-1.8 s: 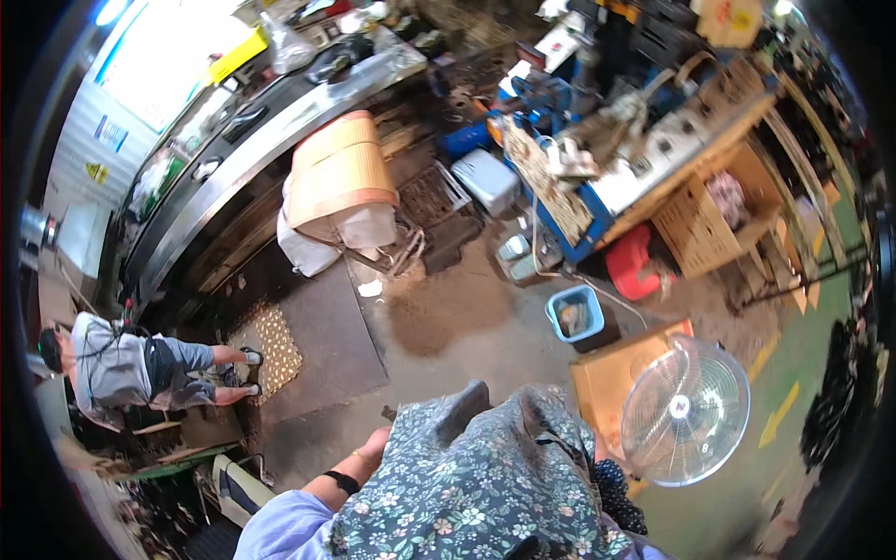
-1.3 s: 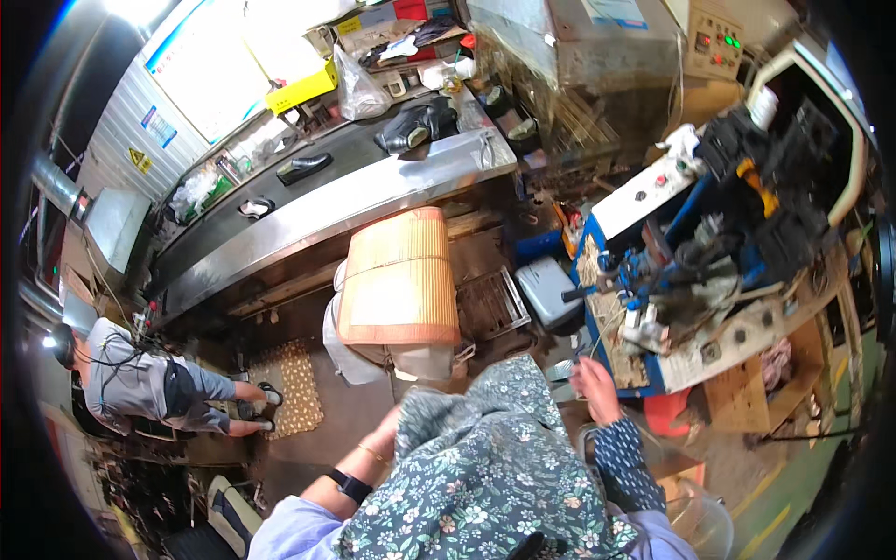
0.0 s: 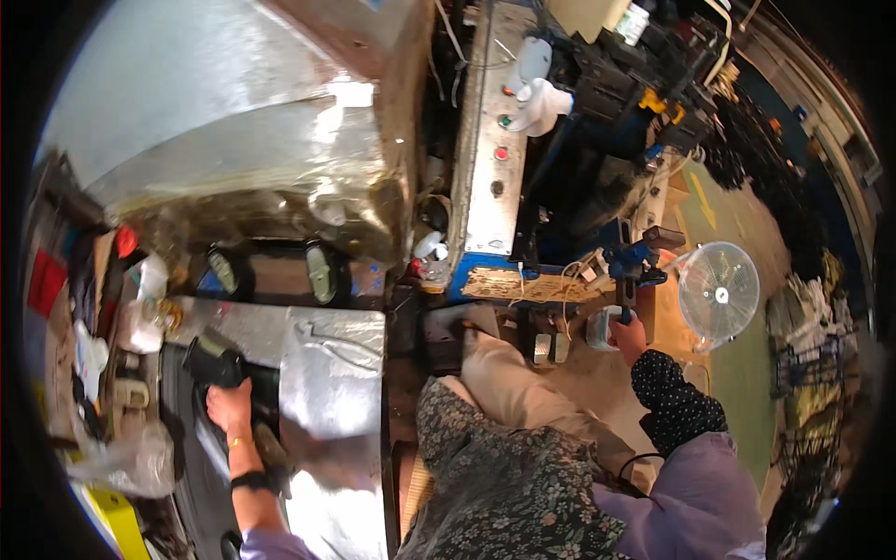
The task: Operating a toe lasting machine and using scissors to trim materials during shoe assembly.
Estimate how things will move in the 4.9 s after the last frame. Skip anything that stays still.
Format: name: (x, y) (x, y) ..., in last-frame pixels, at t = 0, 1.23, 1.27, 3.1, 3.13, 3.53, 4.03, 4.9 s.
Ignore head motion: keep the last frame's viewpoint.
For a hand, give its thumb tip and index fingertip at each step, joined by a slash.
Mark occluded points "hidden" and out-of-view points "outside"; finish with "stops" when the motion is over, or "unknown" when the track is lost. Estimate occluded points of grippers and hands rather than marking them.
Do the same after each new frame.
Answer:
black leather shoe on a green last: (214, 367) (428, 436) (468, 416) (562, 330) (570, 328) (605, 366) (543, 377) (449, 460)
left hand: (245, 383)/(222, 392) (379, 484)/(397, 437) (414, 479)/(433, 436) (373, 387)/(384, 399) (371, 381)/(382, 394) (498, 395)/(493, 363) (567, 521)/(537, 453) (432, 420)/(407, 398)
right hand: (611, 319)/(614, 320) (570, 429)/(575, 319) (590, 440)/(596, 327) (533, 353)/(523, 347) (539, 348)/(528, 342) (640, 355)/(639, 339) (639, 430)/(636, 412) (460, 415)/(454, 426)

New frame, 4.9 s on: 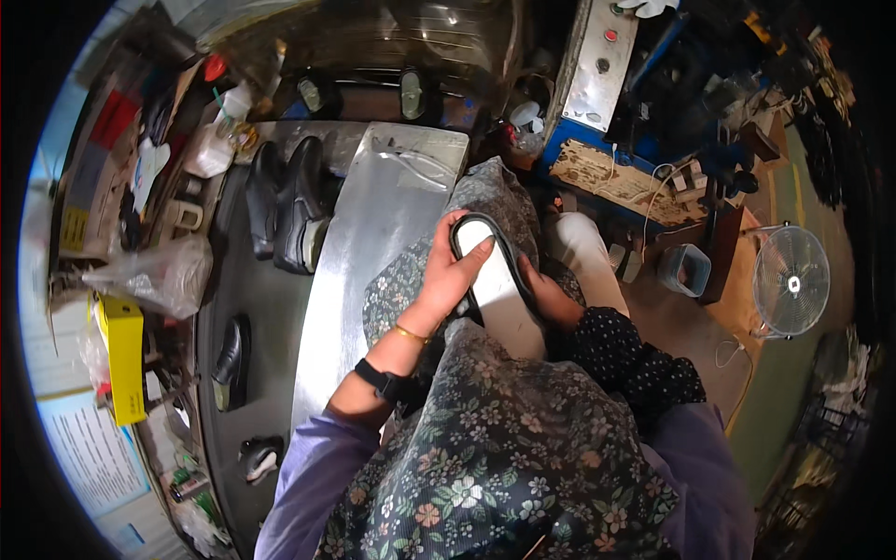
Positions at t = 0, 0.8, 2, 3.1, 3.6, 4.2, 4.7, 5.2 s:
black leather shoe on a green last: (497, 287) (479, 236) (809, 116) (811, 96) (797, 92) (768, 44) (798, 84) (798, 84)
black leather shoe on a green last: (301, 204) (301, 204) (301, 204) (301, 204) (301, 204) (301, 204) (304, 174) (487, 277)
left hand: (491, 241)/(471, 214) (448, 224)/(442, 234) (506, 300)/(510, 286) (510, 291)/(512, 283) (508, 292)/(511, 284) (312, 236)/(282, 226) (307, 177)/(283, 165) (433, 348)/(435, 325)
right hand: (522, 254)/(510, 276) (488, 265)/(502, 234) (781, 134)/(790, 107) (777, 99)/(782, 81) (749, 97)/(768, 78) (755, 53)/(763, 49) (679, 150)/(678, 133) (502, 136)/(466, 116)

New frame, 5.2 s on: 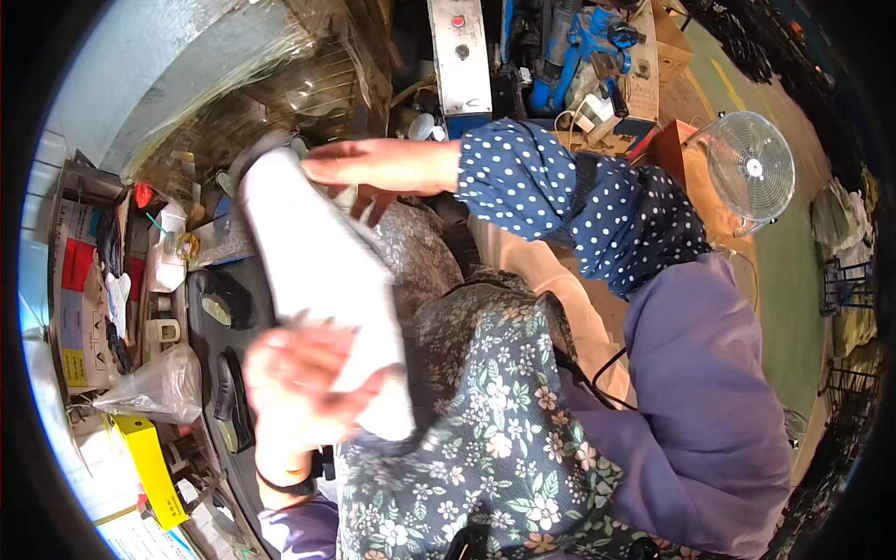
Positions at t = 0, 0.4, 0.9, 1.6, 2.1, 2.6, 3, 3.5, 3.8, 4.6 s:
black leather shoe on a green last: outside outside outside outside outside outside outside outside (396, 79) (363, 162)
black leather shoe on a green last: (329, 287) (441, 279) (430, 296) (409, 301) (409, 288) (396, 292) (338, 287) (299, 319) (299, 319) (298, 291)
left hand: (342, 366)/(323, 343) (390, 301)/(385, 243) (408, 266)/(370, 233) (387, 261)/(370, 241) (331, 247)/(353, 224) (395, 295)/(361, 280) (353, 322)/(338, 315) (371, 304)/(353, 284) (349, 195)/(378, 169) (333, 315)/(289, 306)
right hand: (321, 167)/(313, 162) (400, 223)/(395, 199) (403, 261)/(390, 237) (420, 276)/(427, 268) (419, 263)/(415, 249) (412, 268)/(416, 243) (414, 193)/(404, 185) (603, 14)/outside (487, 184)/(479, 76) (396, 154)/(389, 134)

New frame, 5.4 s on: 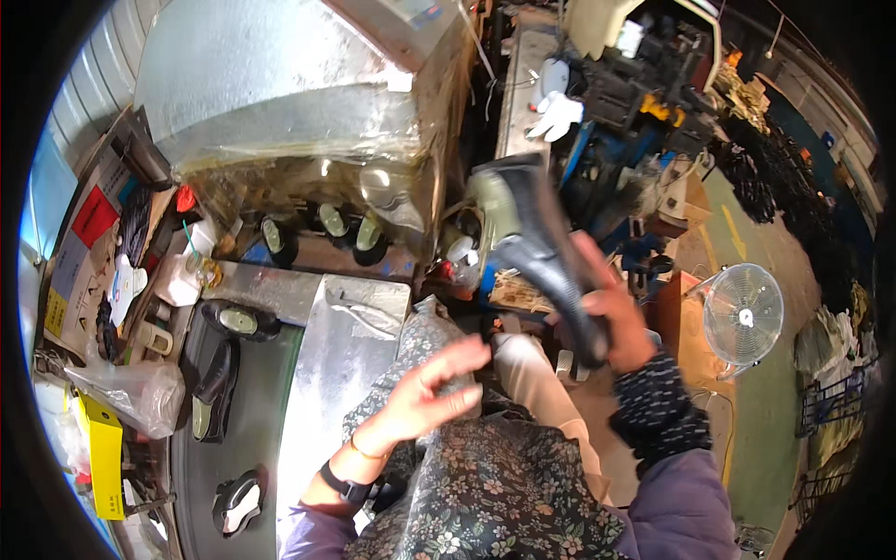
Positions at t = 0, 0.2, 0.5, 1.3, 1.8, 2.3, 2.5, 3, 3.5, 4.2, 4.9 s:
black leather shoe on a green last: (539, 256) (674, 186) (682, 174) (669, 143) (676, 149) (676, 149) (676, 149) (676, 149) (676, 149) (676, 149) (673, 168)
black leather shoe on a green last: (241, 321) (241, 321) (241, 321) (241, 321) (253, 344) (426, 423) (459, 428) (433, 423) (450, 413) (432, 406) (327, 387)
left hand: (465, 394)/(461, 341) (457, 431)/(455, 409) (449, 438)/(447, 425) (281, 330)/(255, 342) (242, 346)/(251, 343) (369, 368)/(385, 383) (449, 396)/(428, 353) (413, 382)/(404, 354) (434, 365)/(425, 345) (431, 431)/(395, 411) (376, 457)/(352, 423)
right hand: (593, 303)/(572, 243) (674, 222)/(685, 183) (677, 188)/(682, 159) (663, 163)/(670, 138) (585, 226)/(576, 213) (410, 389)/(402, 359) (455, 376)/(451, 359) (459, 377)/(444, 385) (459, 397)/(461, 381) (443, 397)/(444, 375) (663, 207)/(683, 173)

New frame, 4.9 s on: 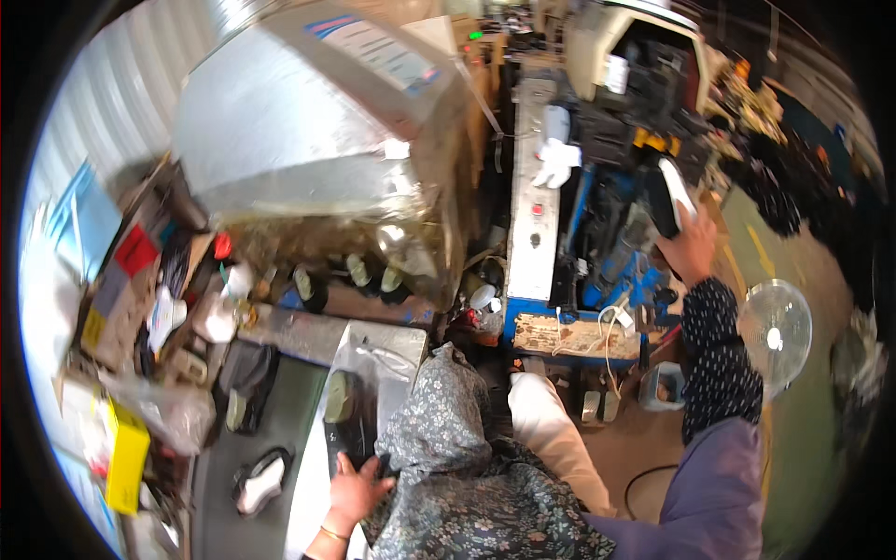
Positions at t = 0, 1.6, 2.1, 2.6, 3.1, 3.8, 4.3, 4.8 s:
black leather shoe on a green last: (671, 199) (326, 285) stops
black leather shoe on a green last: (347, 420) (342, 421) (382, 398) (680, 204) (668, 202) (663, 195) stops
black leather shoe on a green last: (248, 386) (248, 386) (248, 386) (248, 386) (248, 386) (253, 369) (257, 376) (327, 468)
left hand: (387, 486)/(368, 454) (366, 396)/(338, 355) (361, 377)/(367, 368) (446, 447)/(449, 433) (447, 443)/(451, 436) (269, 396)/(235, 376) (278, 397)/(260, 398) (342, 413)/(369, 415)
right hand: (664, 240)/(681, 202) (528, 413)/(525, 409) (418, 423)/(415, 369) (673, 233)/(686, 194) (649, 240)/(661, 200) unknown

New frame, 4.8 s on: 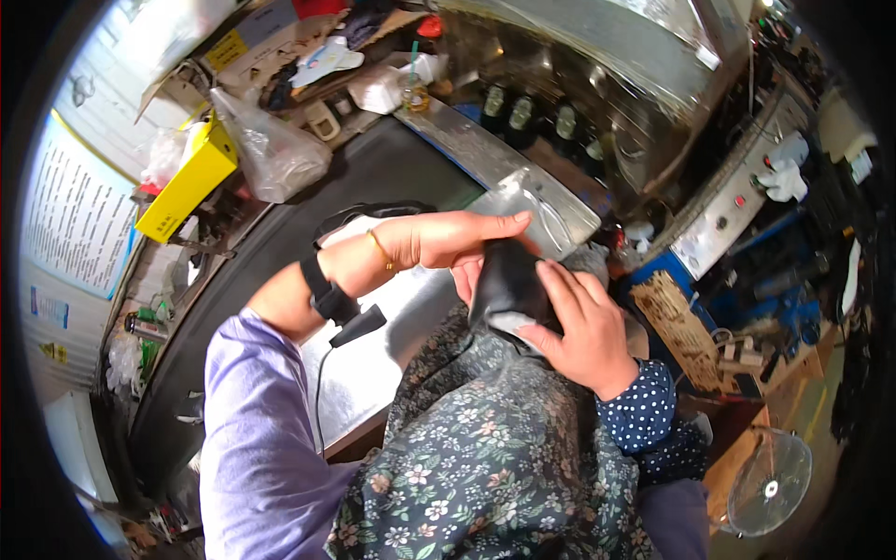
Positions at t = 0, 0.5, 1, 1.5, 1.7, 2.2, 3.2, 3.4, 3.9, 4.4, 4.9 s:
black leather shoe on a green last: (847, 277) (847, 277) (847, 277) (847, 277) (847, 277) (847, 277) (847, 277) (847, 277) (847, 277) (838, 292) (616, 319)
black leather shoe on a green last: (508, 291) (580, 331) (585, 327) (577, 350) (571, 338) (559, 345) (549, 329) (555, 326) (497, 281) (460, 260) (460, 260)
left hand: (519, 239)/(522, 259) (576, 313)/(574, 268) (582, 310)/(580, 260) (570, 320)/(567, 271) (567, 301)/(569, 255) (575, 308)/(577, 279) (537, 298)/(532, 310) (531, 325)/(512, 322) (483, 307)/(486, 289) (521, 344)/(526, 311) (602, 313)/(600, 279)
right hand: (534, 333)/(554, 271) (610, 327)/(612, 309) (604, 289)/(606, 278) (573, 299)/(574, 272) (573, 318)/(582, 293) (581, 332)/(568, 344) (567, 323)/(577, 313) (569, 327)/(586, 314) (705, 285)/(704, 273) (815, 295)/(841, 291) (685, 354)/(677, 296)

